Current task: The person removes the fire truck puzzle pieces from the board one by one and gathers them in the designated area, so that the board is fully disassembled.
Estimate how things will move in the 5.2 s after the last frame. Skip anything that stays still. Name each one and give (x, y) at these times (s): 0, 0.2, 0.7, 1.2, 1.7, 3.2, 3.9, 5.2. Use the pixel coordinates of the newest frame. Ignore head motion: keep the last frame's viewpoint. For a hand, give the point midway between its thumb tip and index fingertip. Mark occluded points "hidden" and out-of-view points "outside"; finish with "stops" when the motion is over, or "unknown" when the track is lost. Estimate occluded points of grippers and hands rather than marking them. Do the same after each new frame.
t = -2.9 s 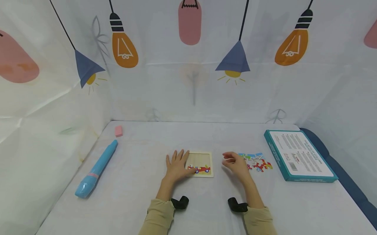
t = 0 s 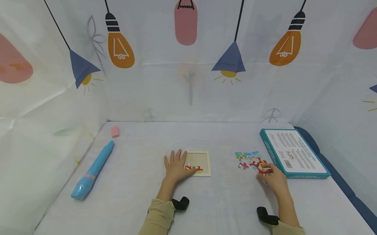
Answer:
red fire truck puzzle piece with blue wheel: (198, 169) (198, 169) (198, 169) (198, 169) (198, 169) (196, 170) (196, 169) (241, 169)
right hand: (263, 173) (266, 175) (266, 176) (254, 164) (234, 160) (196, 173) (197, 171) (246, 171)

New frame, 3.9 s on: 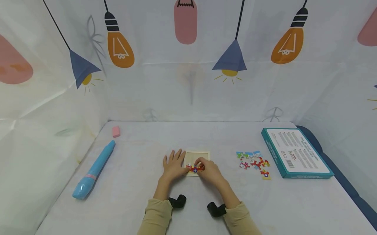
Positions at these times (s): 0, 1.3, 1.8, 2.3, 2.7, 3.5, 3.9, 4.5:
red fire truck puzzle piece with blue wheel: (197, 169) (242, 169) (253, 175) stops
right hand: (197, 171) (247, 171) (259, 176) (259, 175) (241, 161) (200, 164) (189, 171) (195, 167)

